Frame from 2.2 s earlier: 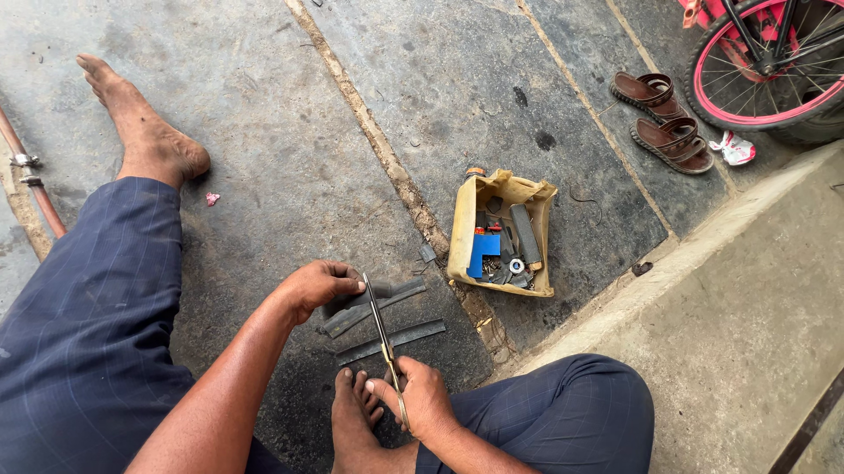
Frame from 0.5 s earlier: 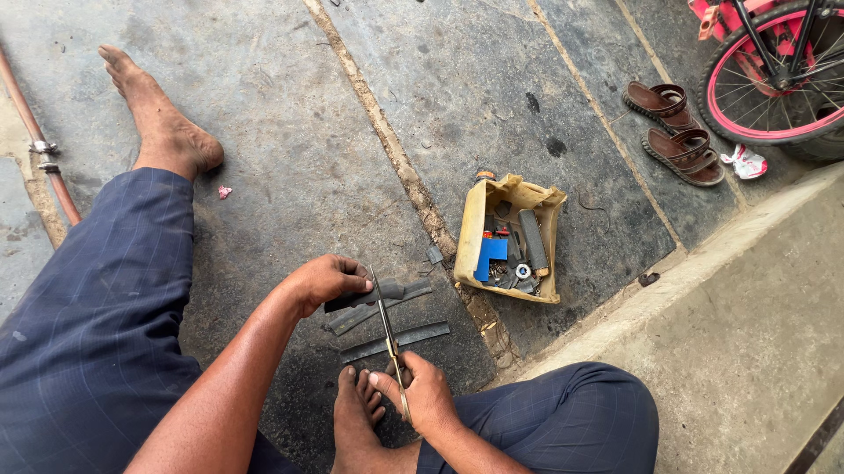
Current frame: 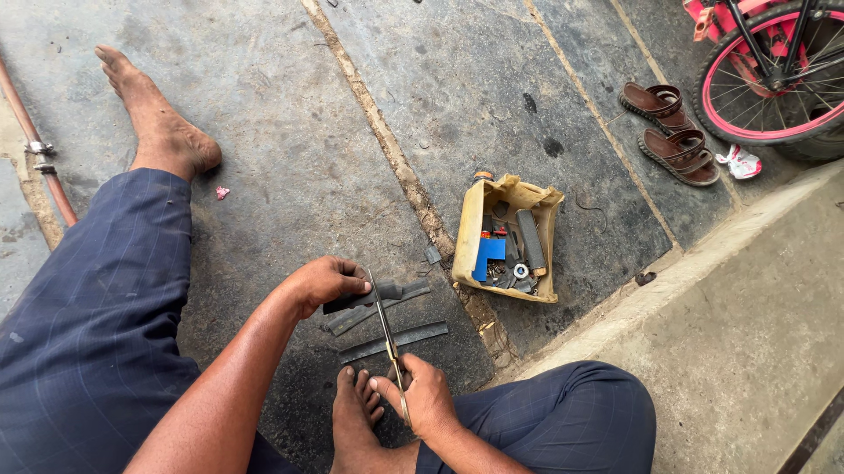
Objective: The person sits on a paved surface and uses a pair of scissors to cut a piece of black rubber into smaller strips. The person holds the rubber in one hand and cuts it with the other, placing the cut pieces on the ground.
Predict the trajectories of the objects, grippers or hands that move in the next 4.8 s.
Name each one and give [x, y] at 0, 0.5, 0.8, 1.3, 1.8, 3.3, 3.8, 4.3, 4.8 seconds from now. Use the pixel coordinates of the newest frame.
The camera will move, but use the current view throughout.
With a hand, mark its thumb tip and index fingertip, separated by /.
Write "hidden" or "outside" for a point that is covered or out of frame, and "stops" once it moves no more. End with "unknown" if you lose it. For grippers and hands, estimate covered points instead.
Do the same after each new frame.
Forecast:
metal scissors with brass handles: [390, 346] [389, 346] [395, 344] [393, 343] [393, 345] [394, 345] [423, 330] [421, 330] [432, 329]
black rubber strip: [356, 296] [352, 287] [354, 272] [362, 291] [369, 293] [360, 284] [378, 264] stops
black rubber strip: [373, 308] [373, 308] [373, 308] [373, 308] [373, 308] [373, 308] [373, 308] [387, 295] [377, 315]
left hand: [369, 289]/[369, 290] [364, 282]/[365, 284] [353, 275]/[357, 259] [373, 291]/[371, 283] [373, 283]/[369, 286] [360, 274]/[360, 280] [354, 304]/[350, 301] [376, 306]/[363, 305] [382, 330]/[376, 324]
right hand: [372, 382]/[395, 382] [373, 382]/[394, 384] [373, 371]/[387, 376] [372, 375]/[390, 379] [372, 376]/[390, 379] [376, 374]/[396, 376] [398, 351]/[415, 363] [398, 353]/[416, 361] [407, 348]/[421, 354]

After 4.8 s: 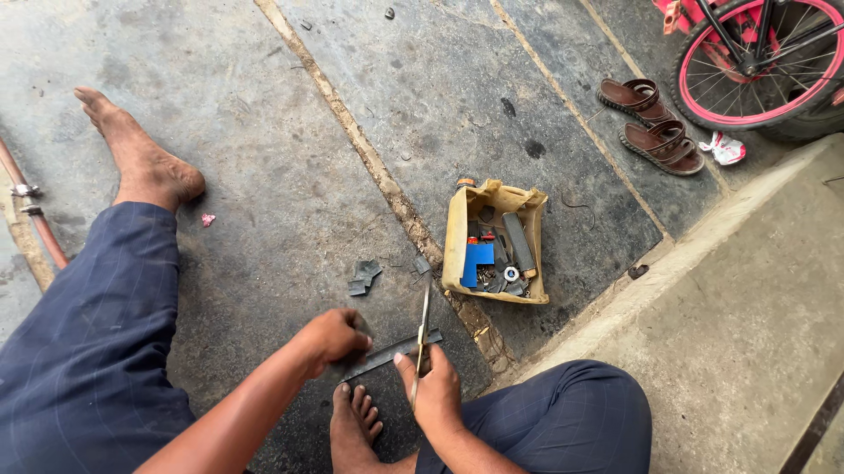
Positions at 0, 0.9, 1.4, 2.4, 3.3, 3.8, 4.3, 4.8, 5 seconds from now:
metal scissors with brass handles: [422, 337] [397, 340] [372, 355] stops
black rubber strip: [357, 329] [349, 295] [339, 302] [328, 310] [323, 311] [328, 299] [327, 313] [319, 317] [318, 319]
left hand: [373, 342]/[367, 336] [349, 304]/[351, 304] [346, 300]/[348, 307] [344, 297]/[345, 306] [342, 295]/[345, 303] [336, 306]/[334, 288] [345, 307]/[342, 303] stops
right hand: [398, 359]/[413, 363] [377, 371]/[387, 363] [357, 394]/[376, 380] [355, 393]/[377, 383] [360, 395]/[384, 389] [355, 394]/[374, 389] stops

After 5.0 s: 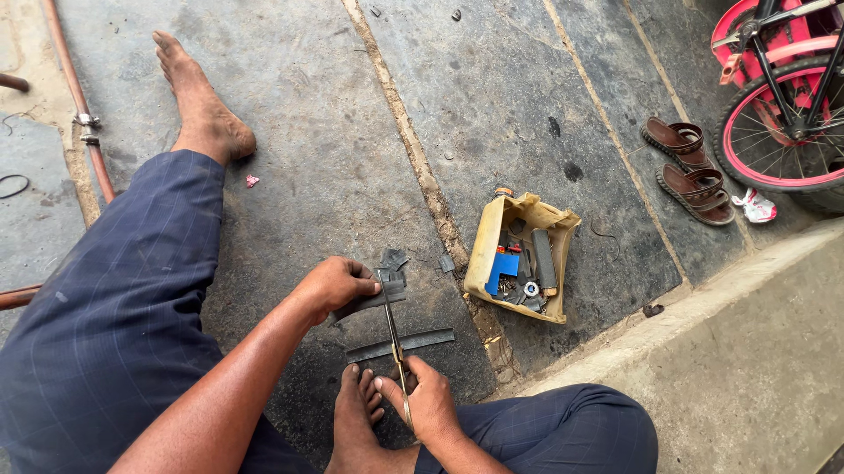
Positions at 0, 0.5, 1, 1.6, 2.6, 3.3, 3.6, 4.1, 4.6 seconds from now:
left hand: [379, 290]/[375, 292] [377, 289]/[374, 290] [365, 277]/[365, 280] [379, 292]/[373, 280] [379, 289]/[376, 293] [382, 290]/[379, 293] [384, 289]/[380, 293] [386, 295]/[383, 296] [384, 283]/[382, 286]

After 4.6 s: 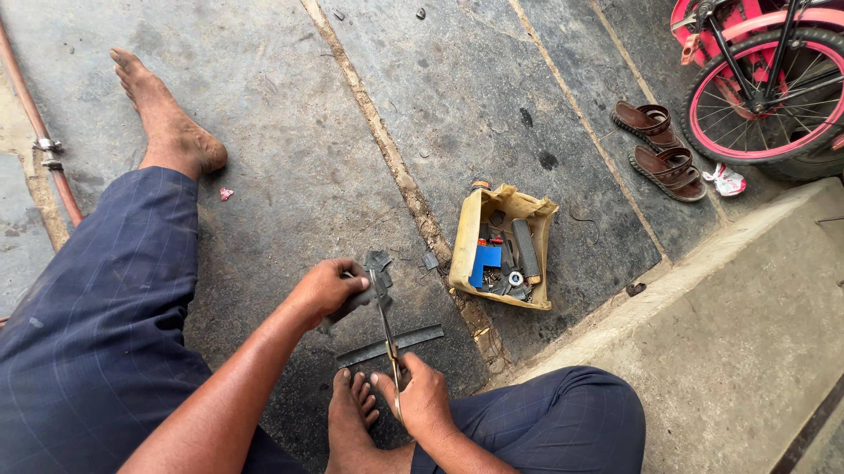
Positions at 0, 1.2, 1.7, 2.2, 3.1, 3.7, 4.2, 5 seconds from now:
black rubber strip: [353, 302] [357, 303] [358, 303] [358, 304] [345, 276] [367, 291] stops
left hand: [367, 282]/[366, 286] [369, 293]/[367, 295] [370, 291]/[367, 295] [370, 294]/[366, 297] [352, 274]/[346, 268] [368, 294]/[365, 285] [368, 287]/[365, 289] [368, 289]/[366, 292]

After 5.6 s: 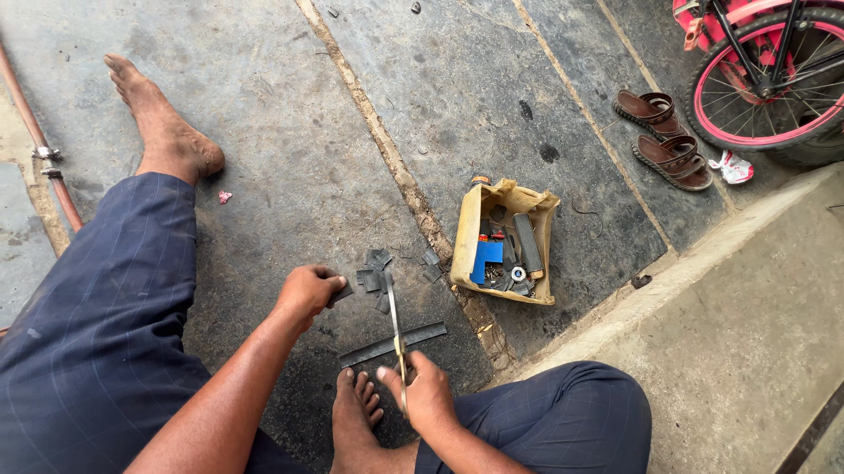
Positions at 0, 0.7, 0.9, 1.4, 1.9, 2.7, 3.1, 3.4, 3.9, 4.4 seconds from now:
metal scissors with brass handles: [398, 344] [421, 327] [424, 328] [426, 320] [429, 335] [405, 348] [400, 346] stops
long black rubber strip: [393, 342] [393, 342] [393, 342] [393, 342] [385, 338] [346, 280] [353, 293] stops
left hand: [347, 279]/[345, 281] [438, 278]/[450, 259] [442, 276]/[450, 263] [410, 299]/[418, 283] [428, 339]/[425, 336] [371, 280]/[373, 280] [376, 288]/[376, 291] stops
right hand: [379, 374]/[402, 378] [405, 355]/[423, 344] [408, 354]/[424, 341] [411, 344]/[428, 335] [414, 362]/[434, 355] [391, 385]/[405, 370] [383, 380]/[398, 376] stops

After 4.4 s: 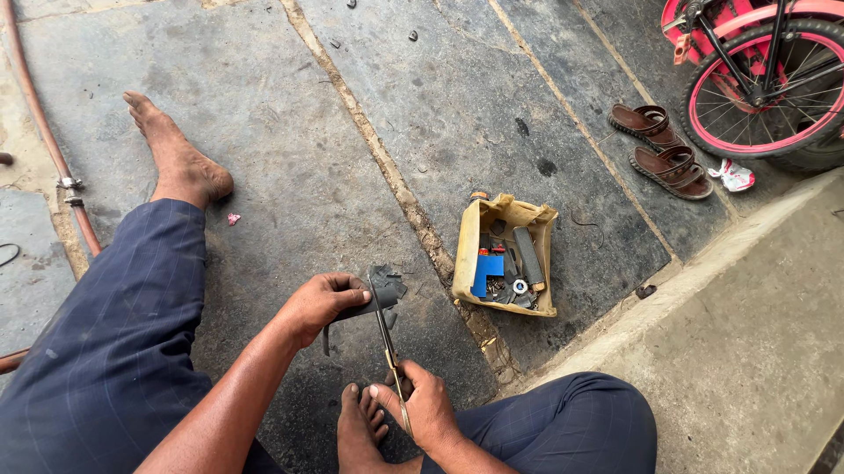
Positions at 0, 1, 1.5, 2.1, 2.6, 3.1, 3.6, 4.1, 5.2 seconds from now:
long black rubber strip: [353, 305] [352, 307] [337, 306] [346, 313] [346, 314] [345, 315] [341, 314] [330, 311] [347, 311]
left hand: [368, 296]/[366, 301] [368, 298]/[366, 301] [356, 291]/[356, 292] [359, 308]/[358, 294] [361, 302]/[361, 302] [363, 302]/[362, 303] [361, 301]/[360, 302] [339, 293]/[334, 285] [364, 304]/[360, 305]

